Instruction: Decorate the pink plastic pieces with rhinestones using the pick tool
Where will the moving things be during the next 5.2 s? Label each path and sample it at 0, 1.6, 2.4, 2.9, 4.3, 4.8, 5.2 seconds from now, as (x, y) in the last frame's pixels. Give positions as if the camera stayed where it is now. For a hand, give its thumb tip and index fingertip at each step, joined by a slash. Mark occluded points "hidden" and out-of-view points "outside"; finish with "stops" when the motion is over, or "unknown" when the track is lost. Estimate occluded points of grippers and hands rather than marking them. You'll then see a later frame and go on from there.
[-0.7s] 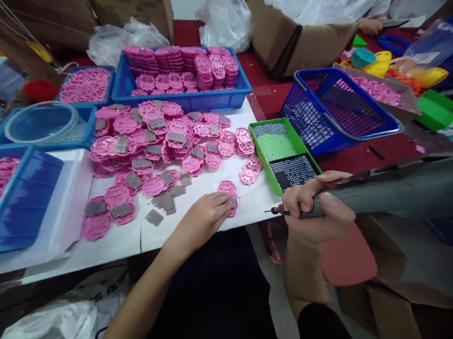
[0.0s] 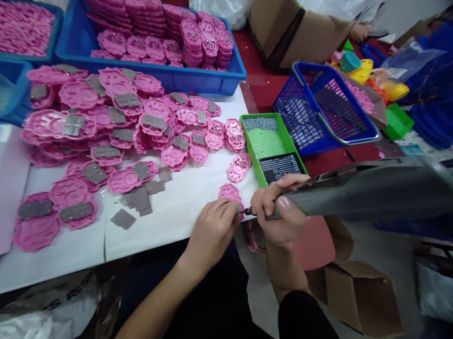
grey electric screwdriver: (347, 199) (325, 196) (352, 200) (325, 196) (309, 190) (359, 188) (423, 154)
right hand: (279, 197)/(282, 188) (252, 200)/(256, 187) (284, 201)/(289, 189) (257, 195)/(265, 187) (247, 200)/(257, 191) (289, 199)/(289, 184) (351, 153)/(357, 149)

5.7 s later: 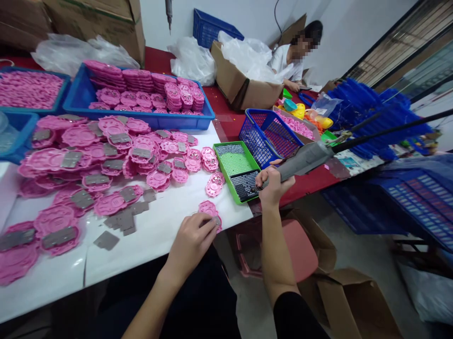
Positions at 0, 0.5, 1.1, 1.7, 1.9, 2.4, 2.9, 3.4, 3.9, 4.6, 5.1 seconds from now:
grey electric screwdriver: (297, 163) (301, 163) (289, 192) (254, 197) (247, 205) (239, 196) (248, 192) (323, 170) (297, 159) (304, 180) (289, 189)
small grey cover plate: (214, 221) (213, 224) (214, 227) hidden hidden hidden hidden (214, 226) (219, 222) (215, 223) (200, 238)
left hand: (216, 226)/(220, 223) (214, 226)/(218, 220) (216, 227)/(218, 221) (213, 227)/(214, 227) (213, 227)/(214, 226) (215, 226)/(213, 225) (213, 224)/(215, 209) (219, 238)/(220, 231) (213, 233)/(223, 224) (217, 228)/(219, 218) (216, 232)/(218, 230)
right hand: (268, 168)/(272, 164) (268, 169)/(272, 167) (247, 196)/(251, 187) (214, 208)/(223, 204) (207, 219)/(215, 212) (205, 224)/(209, 208) (211, 205)/(220, 201) (283, 174)/(290, 169) (269, 163)/(273, 159) (262, 186)/(263, 177) (244, 200)/(244, 189)

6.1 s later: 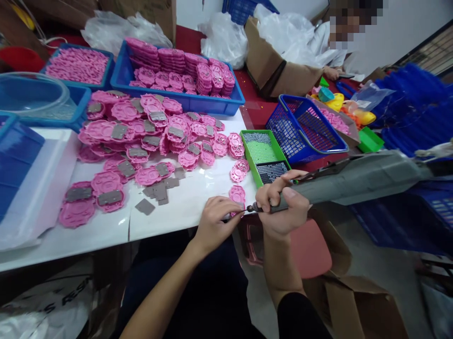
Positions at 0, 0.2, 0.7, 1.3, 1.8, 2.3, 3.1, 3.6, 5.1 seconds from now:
grey electric screwdriver: (343, 184) (343, 185) (331, 187) (308, 176) (309, 172) (297, 175) (340, 144) (337, 143) (404, 186)
pink plastic toy shell: (237, 199) (237, 198) (237, 200) (238, 199) (239, 198) (238, 198) (245, 207) (244, 208) hidden
small grey cover plate: (226, 217) (227, 216) (228, 218) (239, 206) hidden hidden (237, 208) (237, 208) hidden
left hand: (243, 213)/(244, 213) (245, 213)/(244, 214) (246, 215)/(246, 208) (244, 214)/(245, 208) (244, 214)/(245, 209) (245, 214)/(245, 209) (234, 216)/(243, 213) (238, 217)/(244, 213) (267, 207)/(266, 208)
right hand: (285, 188)/(288, 177) (285, 191)/(288, 180) (278, 189)/(282, 179) (266, 179)/(271, 173) (265, 177)/(270, 172) (259, 191)/(258, 183) (304, 150)/(309, 146) (302, 151)/(305, 147) (334, 191)/(333, 182)

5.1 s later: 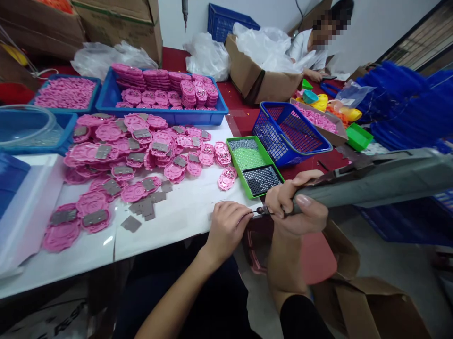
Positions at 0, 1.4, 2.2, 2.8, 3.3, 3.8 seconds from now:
grey electric screwdriver: (357, 187) (326, 190) (272, 172) (266, 171) (309, 173) (343, 179)
left hand: (252, 214)/(253, 214) (230, 222)/(228, 210) (229, 222)/(230, 213) (230, 222)/(230, 215) (232, 228)/(230, 222) (149, 128)/(140, 124)
right hand: (301, 196)/(299, 187) (271, 196)/(273, 187) (238, 182)/(240, 176) (235, 186)/(237, 178) (265, 183)/(267, 177) (302, 182)/(304, 181)

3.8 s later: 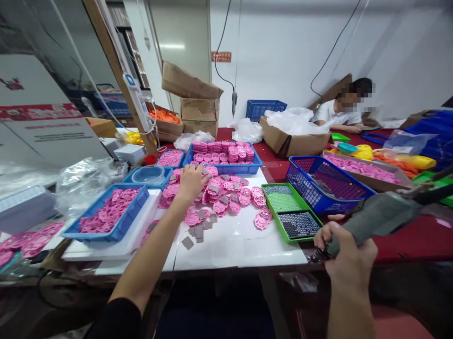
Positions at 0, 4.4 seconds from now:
grey electric screwdriver: (368, 219) (433, 251)
left hand: (211, 176)/(206, 174) (208, 185)/(214, 187)
right hand: (328, 220)/(333, 221) (391, 230)/(405, 233)

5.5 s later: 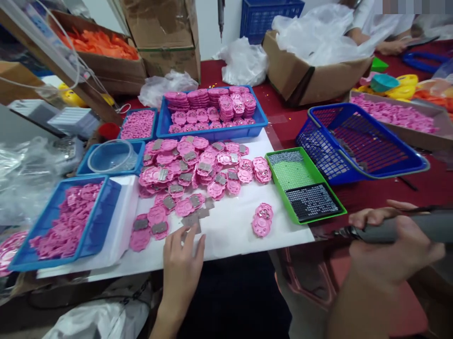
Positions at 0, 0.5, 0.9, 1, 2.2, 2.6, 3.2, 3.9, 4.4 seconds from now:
grey electric screwdriver: (421, 228) (405, 237) (439, 249) (446, 251) hidden outside (450, 219) (428, 200) (414, 204)
pink plastic toy shell: (262, 219) (262, 219) (262, 219) (262, 219) (262, 219) (264, 220) (262, 219) (269, 233) (271, 236)
small grey cover plate: hidden hidden (242, 244) (240, 243) (251, 247) (271, 213) (270, 211) (271, 219) (267, 221)
left hand: (202, 237)/(199, 224) (199, 240)/(204, 232) (249, 254)/(254, 240) (242, 253)/(252, 242) (246, 243)/(255, 241) (262, 217)/(273, 217) (260, 215)/(270, 216) (264, 231)/(272, 226) (265, 230)/(275, 226)
right hand: (392, 220)/(391, 205) (397, 232)/(393, 213) unknown

